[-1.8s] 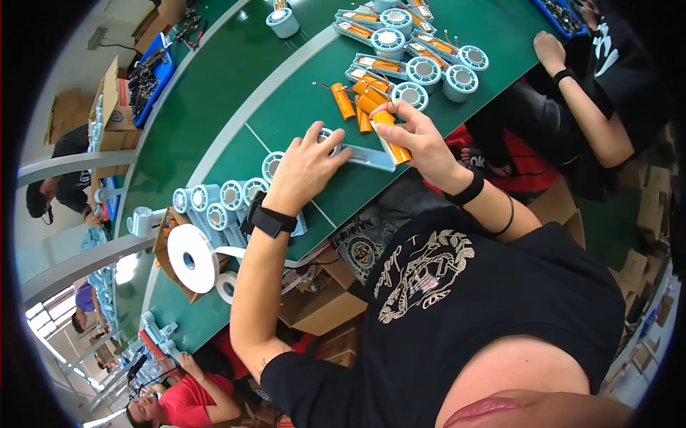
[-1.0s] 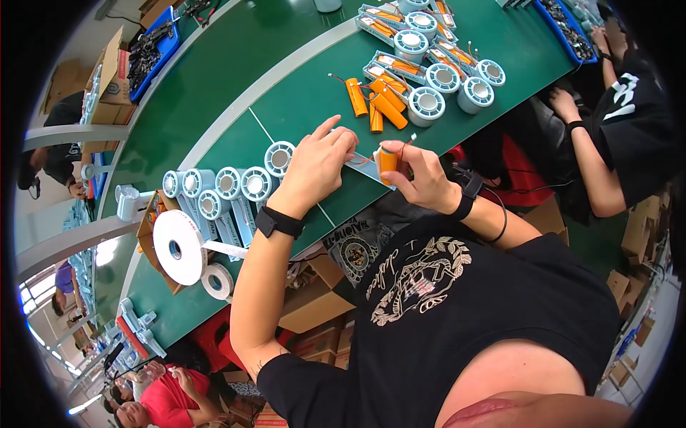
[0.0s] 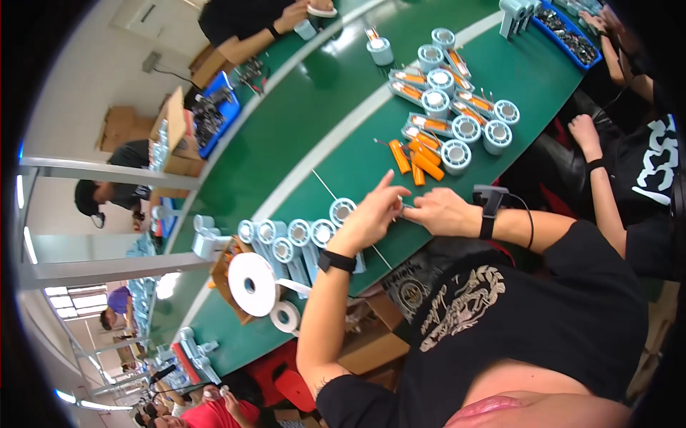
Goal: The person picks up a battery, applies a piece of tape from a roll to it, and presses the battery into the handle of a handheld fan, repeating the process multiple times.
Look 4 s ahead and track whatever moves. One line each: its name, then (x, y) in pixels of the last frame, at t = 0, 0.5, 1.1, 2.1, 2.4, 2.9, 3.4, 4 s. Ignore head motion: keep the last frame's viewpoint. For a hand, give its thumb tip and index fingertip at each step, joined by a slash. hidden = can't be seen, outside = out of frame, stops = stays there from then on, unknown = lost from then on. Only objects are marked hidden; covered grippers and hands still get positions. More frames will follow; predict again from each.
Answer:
large white tape roll: (253, 284) (253, 284) (253, 284) (265, 260) (237, 308) (274, 283) (272, 270) (280, 262)
light blue handheld fan: (398, 212) (392, 194) (274, 130) (311, 103) stops
orange battery: (415, 207) (401, 196) (274, 117) (313, 85) stops
orange battery: (400, 156) (400, 156) (400, 156) (400, 156) (400, 156) (370, 166) (311, 222) (309, 225)
left hand: (396, 213)/(404, 198) (358, 214)/(373, 189) (280, 149)/(274, 133) (292, 301)/(258, 288) (289, 317)/(220, 315) (326, 303)/(259, 284) (330, 282)/(261, 255) (340, 276)/(280, 244)
right hand: (416, 218)/(411, 213) (391, 199)/(382, 164) (400, 199)/(387, 172) (346, 319)/(343, 312) (380, 254)/(373, 234) (384, 176)/(372, 158) (336, 215)/(308, 201) (296, 228)/(279, 203)

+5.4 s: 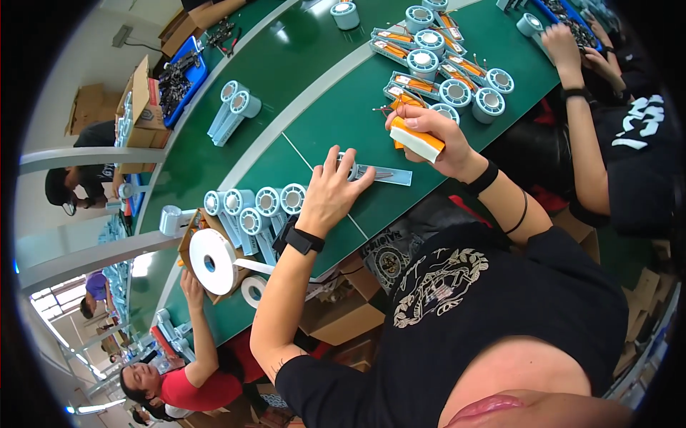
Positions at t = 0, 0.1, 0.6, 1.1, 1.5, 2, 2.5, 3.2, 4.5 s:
light blue handheld fan: (371, 173) (373, 174) (367, 177) (364, 174) (365, 180) (315, 134) (225, 111) (242, 80) (242, 80)
orange battery: (417, 140) (413, 147) (396, 179) (376, 169) (357, 160) (331, 148) (221, 109) (228, 76) (228, 76)
light blue handheld fan: (238, 112) (238, 112) (238, 112) (238, 112) (238, 112) (238, 112) (238, 112) (307, 68) (337, 202)
light blue handheld fan: (227, 100) (227, 100) (227, 100) (227, 100) (227, 100) (227, 100) (227, 100) (289, 43) (315, 169)
left hand: (350, 184)/(367, 167) (354, 184)/(368, 170) (362, 173)/(361, 167) (357, 160)/(362, 162) (356, 162)/(359, 163) (287, 146)/(294, 147) (220, 127)/(211, 127) (316, 101)/(286, 84) (243, 274)/(206, 256)
right hand: (411, 122)/(390, 126) (410, 131)/(390, 133) (395, 185)/(389, 168) (386, 182)/(376, 178) (377, 186)/(370, 178) (355, 156)/(347, 134) (374, 188)/(365, 169) (379, 190)/(374, 181) (354, 224)/(336, 207)

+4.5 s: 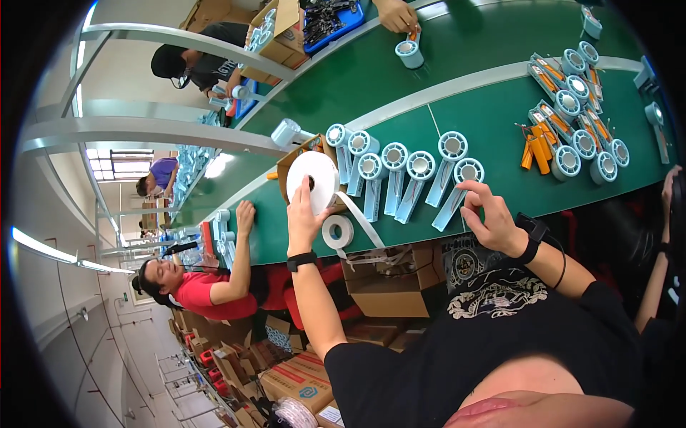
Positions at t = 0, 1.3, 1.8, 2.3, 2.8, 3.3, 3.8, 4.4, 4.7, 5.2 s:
large white tape roll: (312, 183) (373, 195) (390, 184) (413, 201) (336, 175) stops
light blue handheld fan: (461, 185) (461, 185) (461, 185) (461, 185) (461, 185) (501, 189) (511, 194) (504, 188) (508, 186) (517, 186)
orange battery: (527, 153) (527, 151) (453, 181) (506, 67) (524, 143) (562, 158) (539, 188) (535, 188) (533, 189) (529, 189)
left hand: (332, 210)/(306, 178) (417, 236)/(354, 172) (431, 225)/(387, 161) (443, 218)/(397, 160) (441, 197)/(462, 191) (472, 188)/(485, 181) (490, 190)/(495, 183) (487, 183)/(494, 174) (490, 179)/(495, 174) (487, 185)/(494, 171)
right hand: (464, 211)/(458, 188) (521, 152)/(524, 120) (441, 170)/(420, 134) (486, 59)/(487, 36) (513, 132)/(517, 105) (545, 145)/(542, 122) (530, 182)/(527, 164) (503, 207)/(497, 195) (500, 203)/(494, 190) (497, 194)/(500, 161)

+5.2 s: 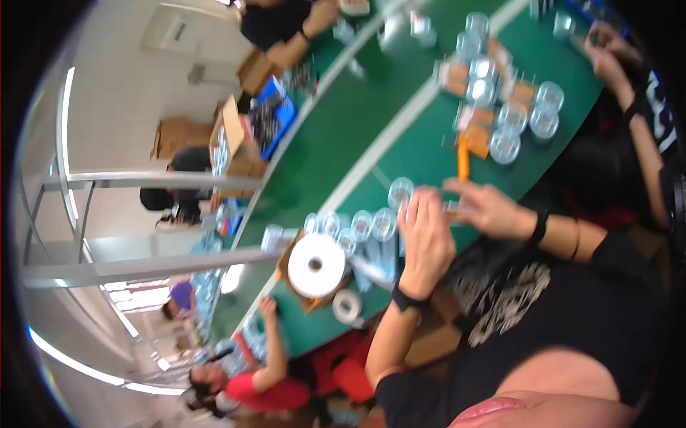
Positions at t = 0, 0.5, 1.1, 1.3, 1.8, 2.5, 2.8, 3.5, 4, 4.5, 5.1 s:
large white tape roll: (316, 264) (316, 264) (315, 267) (317, 267) (323, 267) (355, 276) (363, 248) (408, 226) (441, 137) stops
light blue handheld fan: (449, 211) (339, 141) (439, 17) stops
orange battery: (453, 212) (344, 128) (416, 47) stops
light blue handheld fan: (401, 196) (401, 196) (401, 196) (401, 196) (401, 196) (401, 196) (401, 196) (401, 196) (401, 196) (419, 188) (438, 206)
orange battery: (463, 163) (463, 163) (463, 163) (463, 163) (463, 163) (453, 165) (448, 166) (430, 142) (535, 100) (540, 135) (464, 195)
left hand: (439, 217)/(438, 202) (324, 143)/(326, 144) (325, 278)/(307, 255) (342, 291)/(318, 265) (355, 292)/(324, 272) (406, 293)/(329, 272) (414, 264)/(352, 242) (455, 243)/(409, 201) (421, 210)/(446, 177) (400, 200)/(414, 165) (429, 209)/(433, 200)
right hand: (455, 218)/(445, 187) (474, 217)/(462, 202) (456, 220)/(445, 222) (442, 248)/(433, 249) (400, 273)/(386, 248) (454, 174)/(457, 153) (445, 169)/(441, 144) (430, 128)/(421, 112) (534, 86)/(520, 68) (537, 117)/(523, 99) (463, 173)/(447, 175)

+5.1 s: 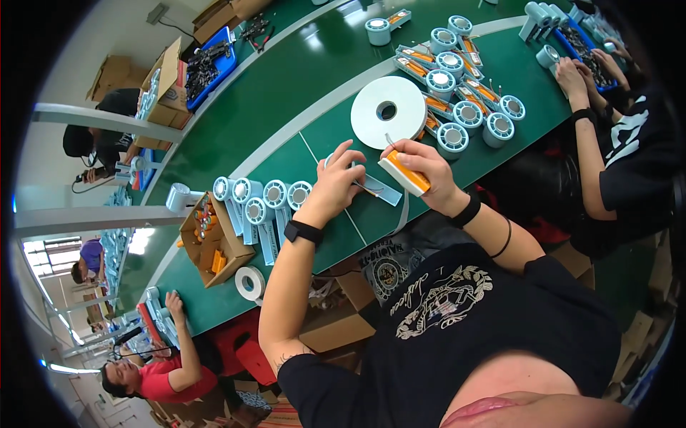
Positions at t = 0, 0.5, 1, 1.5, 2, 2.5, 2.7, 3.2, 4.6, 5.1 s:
large white tape roll: (388, 112) (388, 112) (388, 112) (388, 112) (388, 112) (381, 113) (302, 103) (288, 184) (371, 134) (371, 134)
light blue handheld fan: (367, 183) (353, 178) (351, 183) (356, 155) (283, 84) (299, 64) stops
orange battery: (405, 172) (359, 191) (372, 173) (392, 146) (296, 62) (408, 8) stops
light blue handheld fan: (300, 197) (300, 197) (300, 197) (300, 197) (300, 197) (300, 197) (300, 197) hidden (328, 208) (356, 210)
orange battery: (414, 128) (414, 128) (414, 128) (414, 128) (414, 128) (414, 128) (414, 128) (373, 125) (419, 115) (402, 150)
left hand: (353, 186)/(359, 177) (357, 164)/(364, 150) (358, 169)/(361, 160) (346, 150)/(347, 144) (283, 90)/(269, 78) (360, 153)/(373, 107) (330, 149)/(305, 98) (339, 212)/(277, 169) (316, 218)/(308, 184) (343, 227)/(351, 211)
right hand: (405, 152)/(385, 151) (377, 188)/(368, 171) (372, 187)/(367, 179) (364, 171)/(355, 143) (393, 196)/(391, 174) (404, 200)/(394, 193) (406, 173)/(394, 158) (382, 132)/(373, 108) (402, 112)/(404, 95) (382, 144)/(377, 131)

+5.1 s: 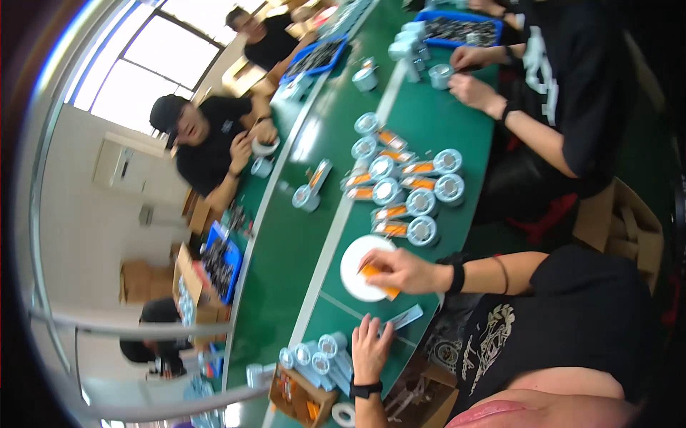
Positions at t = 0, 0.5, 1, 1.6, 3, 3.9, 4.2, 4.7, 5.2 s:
large white tape roll: (364, 267) (364, 267) (364, 267) (364, 267) (303, 426) (371, 427) (362, 427) (367, 401) (366, 352)
light blue handheld fan: (390, 325) (374, 325) (374, 332) (351, 317) (295, 250) stops
orange battery: (381, 280) (385, 308) (374, 310) (361, 312) (296, 243) stops
bunch of orange batteries: hidden hidden hidden hidden hidden (289, 386) (284, 392) (353, 291) (381, 249)
left hand: (391, 339)/(389, 326) (374, 318)/(370, 313) (378, 321)/(378, 317) (351, 318)/(350, 315) (350, 409)/(322, 426) (402, 414)/(384, 424) (398, 418)/(380, 427) (400, 401)/(376, 406) (412, 357)/(375, 363)
right hand: (369, 281)/(362, 271) (388, 303)/(375, 293) (405, 316)/(396, 318) (381, 308)/(357, 290) (379, 362)/(361, 360) (290, 383)/(291, 369) (257, 404)/(261, 395) (304, 306)/(323, 283) (341, 256)/(348, 242)

